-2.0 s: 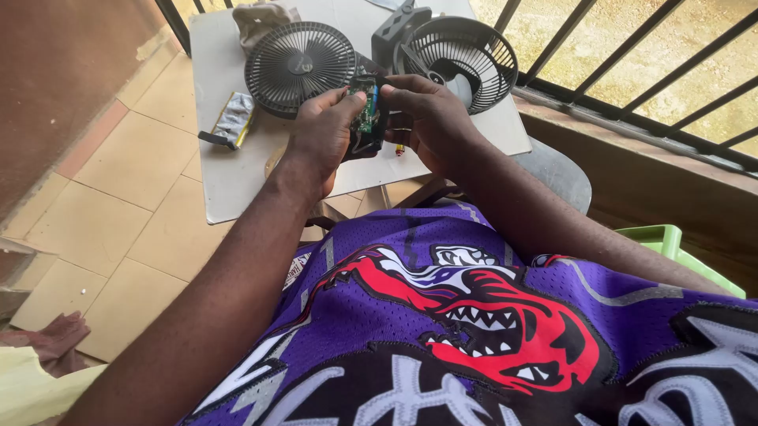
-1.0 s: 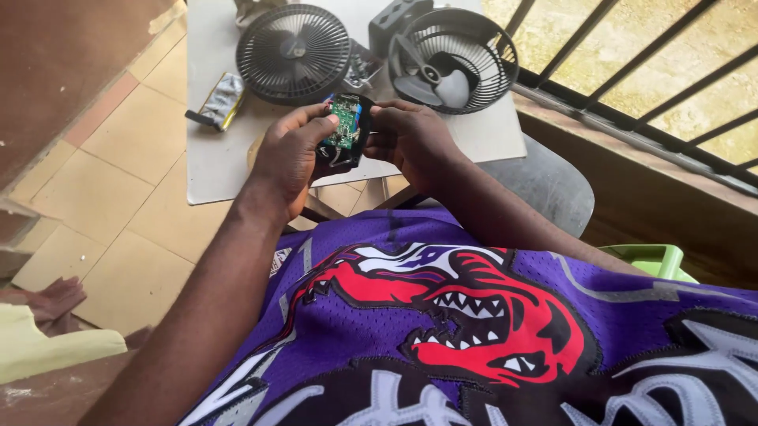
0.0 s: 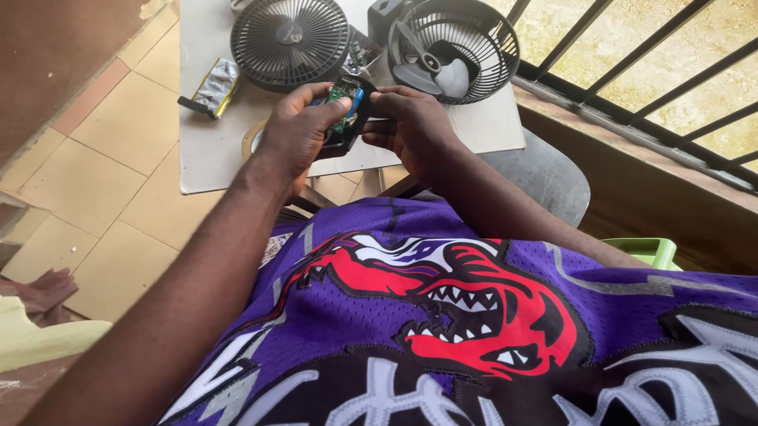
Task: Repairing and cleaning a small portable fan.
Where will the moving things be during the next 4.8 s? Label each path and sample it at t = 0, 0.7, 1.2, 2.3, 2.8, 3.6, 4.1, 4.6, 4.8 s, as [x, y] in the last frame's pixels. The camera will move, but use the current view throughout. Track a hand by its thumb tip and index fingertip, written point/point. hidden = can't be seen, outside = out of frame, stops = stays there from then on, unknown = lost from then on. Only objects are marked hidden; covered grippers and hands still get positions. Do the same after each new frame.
black fan housing with green circuit board and blue battery: [343, 115] [347, 109] [345, 117] [338, 118] [342, 117] [386, 102] [428, 42] stops
left hand: [346, 100]/[346, 86] [340, 116]/[338, 96] [335, 120]/[331, 109] [340, 128]/[333, 110] [345, 124]/[338, 105] [377, 81]/[391, 103] [419, 14]/[424, 49] stops
right hand: [376, 94]/[365, 95] [386, 107]/[378, 95] [378, 113]/[372, 105] [376, 116]/[368, 106] [378, 97]/[370, 101] [426, 81]/[415, 83] [462, 40]/[460, 33] [443, 60]/[446, 61] [442, 64]/[444, 62]

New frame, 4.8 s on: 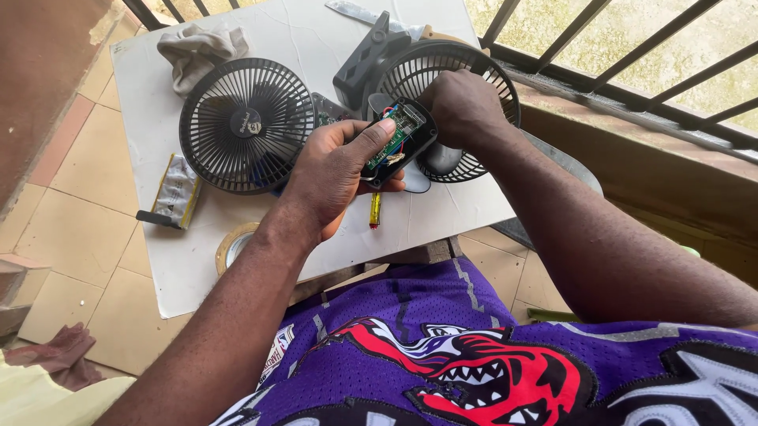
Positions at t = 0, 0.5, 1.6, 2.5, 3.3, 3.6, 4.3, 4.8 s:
black fan housing with green circuit board and blue battery: [397, 142] [388, 141] [357, 190] [347, 228] stops
left hand: [385, 121]/[393, 144] [376, 123]/[384, 144] [345, 172]/[347, 179] [328, 216]/[340, 218] [322, 224]/[344, 221] [321, 233]/[344, 215] [327, 227]/[344, 214] [342, 232]/[336, 213]
right hand: [418, 119]/[420, 115] [431, 117]/[431, 114] [385, 147]/[388, 143] [367, 203]/[370, 193] [370, 210]/[368, 196] [376, 210]/[374, 195] [372, 209]/[369, 193] [369, 208]/[371, 195]

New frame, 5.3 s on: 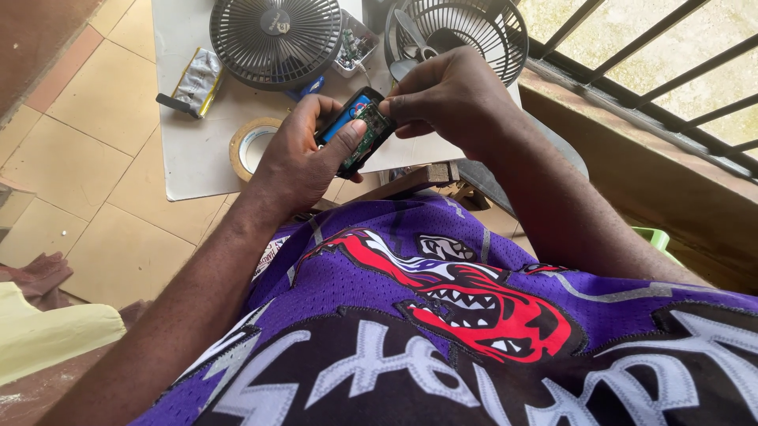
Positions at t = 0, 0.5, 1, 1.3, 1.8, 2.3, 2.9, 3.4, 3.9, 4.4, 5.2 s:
black fan housing with green circuit board and blue battery: [358, 131] [339, 150] [323, 146] [319, 147] [326, 144] [328, 138] stops
yellow screwdriver: [389, 119] [389, 119] [383, 113] [383, 112] [382, 94] [388, 95] [389, 101] [382, 107] [379, 111] [392, 112] [384, 112]
left hand: [359, 122]/[350, 116] [328, 136]/[338, 146] [316, 133]/[328, 142] [313, 135]/[327, 140] [326, 134]/[324, 133] [331, 130]/[323, 127] [337, 130]/[326, 127] [339, 134]/[323, 125] stops
right hand: [385, 106]/[391, 106] [394, 122]/[394, 127] [370, 134]/[397, 142] [389, 135]/[401, 155] [417, 101]/[423, 97] [417, 80]/[415, 73] [419, 86]/[413, 88] [408, 97]/[404, 88] [395, 87]/[401, 86] [389, 120]/[402, 96] [389, 114]/[404, 94]

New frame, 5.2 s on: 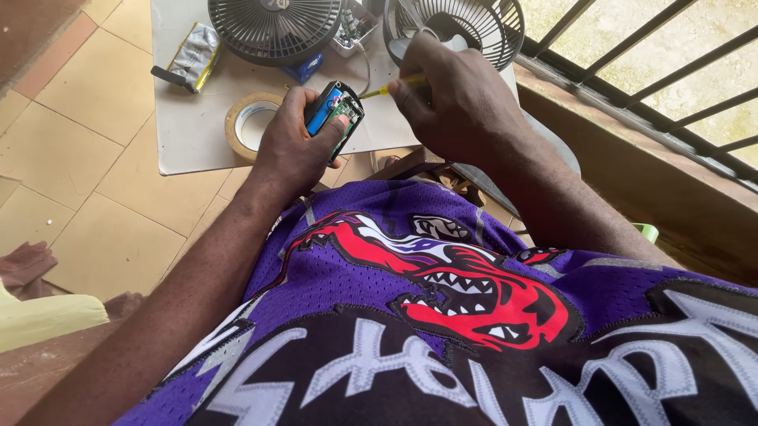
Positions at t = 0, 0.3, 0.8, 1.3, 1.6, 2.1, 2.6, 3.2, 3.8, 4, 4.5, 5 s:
black fan housing with green circuit board and blue battery: [334, 118] [329, 123] [331, 122] [331, 123] [332, 123] [332, 123] [333, 124] [332, 119] [329, 119] [329, 120] [331, 120] [317, 110]
yellow screwdriver: [391, 88] [394, 92] [387, 105] [372, 110] [388, 113] [373, 112] [375, 113] [380, 114] [374, 111] [370, 113] [393, 101] [389, 99]
left hand: [344, 119]/[323, 101] [341, 122]/[321, 111] [341, 124]/[321, 110] [343, 127]/[322, 110] [343, 128]/[322, 109] [344, 130]/[323, 112] [346, 130]/[324, 115] [359, 135]/[325, 109] [346, 136]/[320, 106] [348, 136]/[322, 108] [340, 117]/[325, 102] [297, 85]/[328, 95]
right hand: [395, 92]/[411, 73] [387, 97]/[415, 76] [384, 108]/[405, 98] [381, 107]/[405, 114] [390, 117]/[405, 108] [386, 118]/[400, 115] [392, 120]/[396, 115] [398, 126]/[406, 113] [388, 118]/[402, 112] [383, 121]/[396, 118] [388, 91]/[389, 109] [400, 99]/[398, 106]

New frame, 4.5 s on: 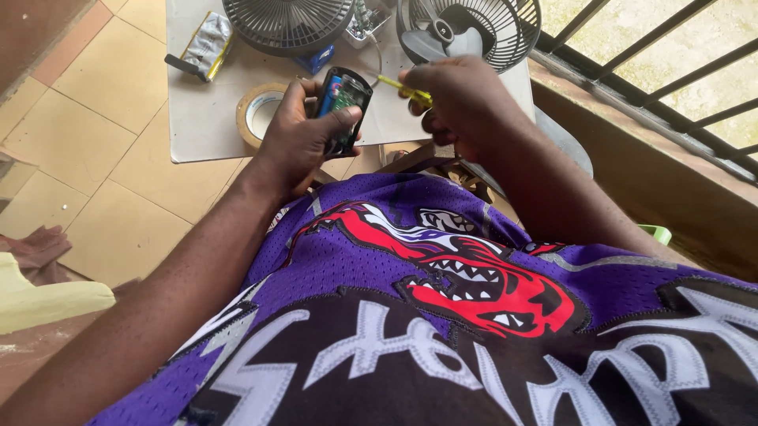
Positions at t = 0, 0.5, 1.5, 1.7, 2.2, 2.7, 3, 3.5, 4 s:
black fan housing with green circuit board and blue battery: [342, 109] [328, 98] [331, 99] [334, 98] [336, 100] [334, 101] [332, 99] stops
yellow screwdriver: [406, 90] [402, 88] [400, 94] [401, 94] [397, 101] [393, 111] [369, 120] stops
left hand: [352, 106]/[337, 91] [309, 72]/[340, 84] [339, 74]/[342, 90] [342, 73]/[344, 90] [348, 81]/[348, 91] [344, 84]/[341, 90] [344, 84]/[330, 89] [342, 82]/[323, 86] [341, 83]/[320, 87]
right hand: [402, 80]/[402, 99] [414, 88]/[411, 96] [391, 105]/[387, 92] [389, 106]/[386, 92] [392, 111]/[388, 95] [395, 123]/[399, 111] [378, 113]/[409, 118] [381, 126]/[393, 122] [379, 127]/[391, 116]

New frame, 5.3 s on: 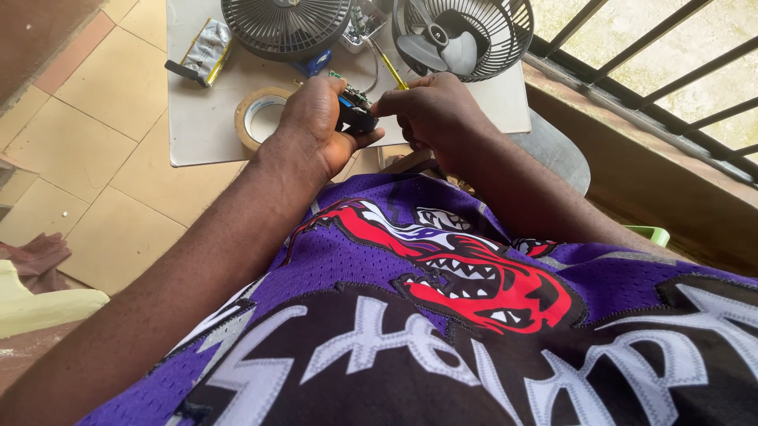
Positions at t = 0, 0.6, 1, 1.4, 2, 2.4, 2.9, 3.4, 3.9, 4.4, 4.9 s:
black fan housing with green circuit board and blue battery: [351, 106] [350, 103] [353, 105] [344, 99] [346, 93] [351, 93] [335, 88] [326, 88] stops
yellow screwdriver: [392, 71] [395, 75] [395, 67] [404, 64] [397, 63] [397, 69] [395, 59] [405, 77] [408, 88] [410, 90] [391, 106]
left hand: [339, 79]/[348, 86] [352, 87]/[351, 87] [344, 78]/[349, 82] [331, 67]/[342, 74] [336, 75]/[357, 79] [316, 53]/[365, 68] [329, 65]/[341, 71] [329, 72]/[329, 70] [335, 80]/[327, 74] [341, 82]/[327, 79] [342, 84]/[326, 78]
right hand: [378, 108]/[389, 117] [375, 108]/[395, 119] [378, 100]/[396, 111] [385, 97]/[397, 106] [387, 99]/[384, 110] [379, 99]/[376, 100] [403, 86]/[384, 92] [413, 85]/[402, 69] [405, 95]/[407, 86] [400, 102]/[400, 90] [388, 116]/[389, 106]

